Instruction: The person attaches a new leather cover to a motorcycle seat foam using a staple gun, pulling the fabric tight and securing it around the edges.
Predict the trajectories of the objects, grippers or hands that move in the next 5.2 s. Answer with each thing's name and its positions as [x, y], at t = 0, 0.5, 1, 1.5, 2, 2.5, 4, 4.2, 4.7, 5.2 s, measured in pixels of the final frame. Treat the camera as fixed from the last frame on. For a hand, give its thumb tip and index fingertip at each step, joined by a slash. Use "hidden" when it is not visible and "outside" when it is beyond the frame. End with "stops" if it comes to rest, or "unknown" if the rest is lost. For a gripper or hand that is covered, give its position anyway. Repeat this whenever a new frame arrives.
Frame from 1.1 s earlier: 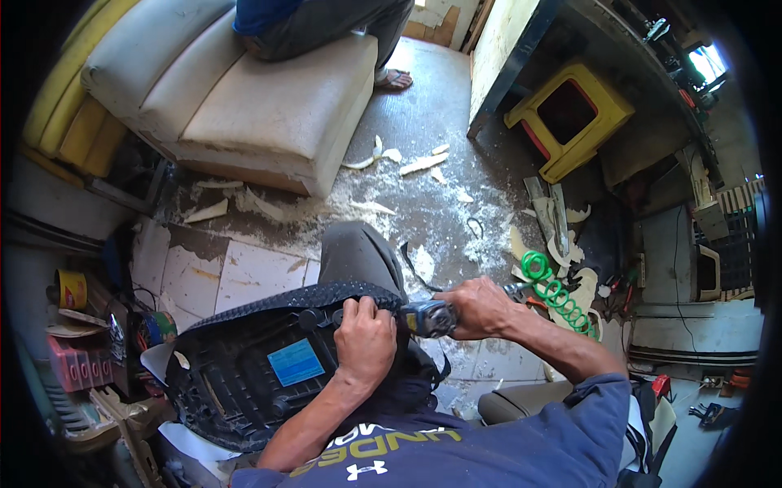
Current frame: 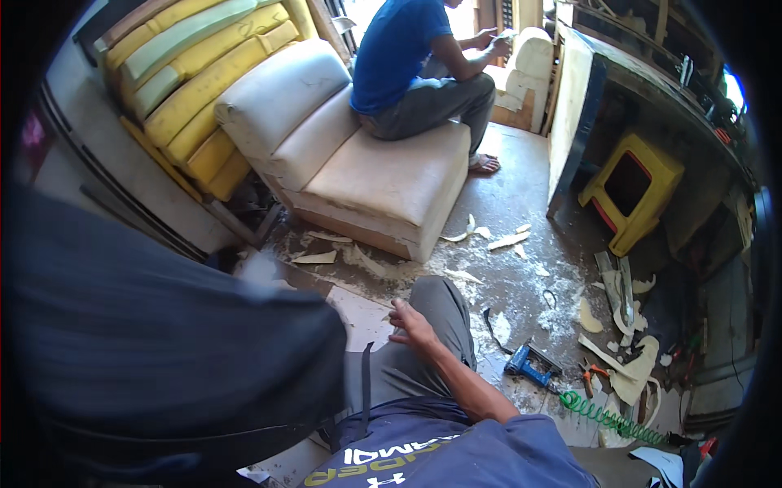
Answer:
motorcycle seat with black cover: [171, 348] [362, 356] [364, 361] [302, 356] [367, 366] [375, 356] [366, 367] [367, 361] [368, 364] [302, 321]
right hand: [402, 301]/[392, 303] [450, 262]/[437, 257] [445, 319]/[444, 309] [346, 266]/[344, 269] [364, 300]/[373, 291] [374, 307]/[387, 300] [394, 304]/[403, 308] [391, 311]/[405, 315] [384, 313]/[398, 319] [301, 252]/[319, 259]

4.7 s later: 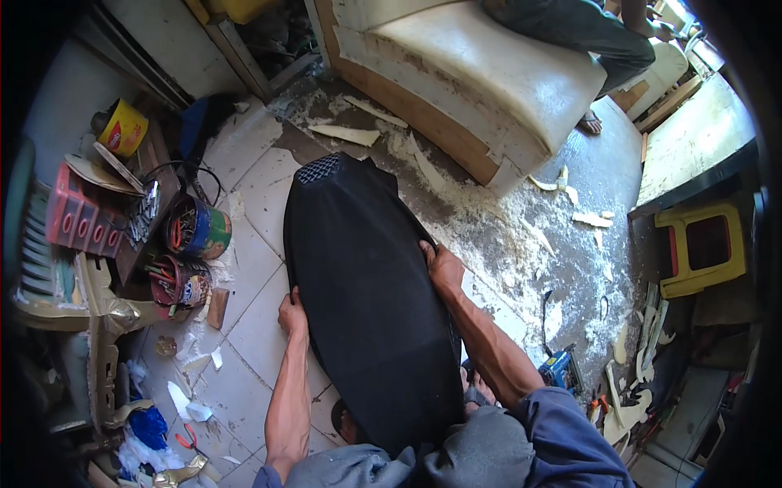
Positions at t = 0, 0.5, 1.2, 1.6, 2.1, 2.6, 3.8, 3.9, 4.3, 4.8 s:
motorcycle seat with black cover: [373, 305] [309, 235] outside outside outside outside outside outside [464, 461] [431, 390]
left hand: [294, 288]/[299, 299] [220, 237]/[228, 232] [36, 292]/[46, 267] [211, 466]/[210, 461] [352, 479]/[346, 463] [340, 444]/[313, 453] outside outside/[375, 484] [338, 399]/[325, 410] [327, 305]/[327, 343]
right hand: [422, 243]/[433, 256] [369, 94]/[389, 127] outside outside/[367, 483] [337, 479]/[361, 445] [368, 447]/[396, 426] outside/[389, 487] [410, 463]/[390, 449] outside/[344, 485] [322, 473]/[303, 418]

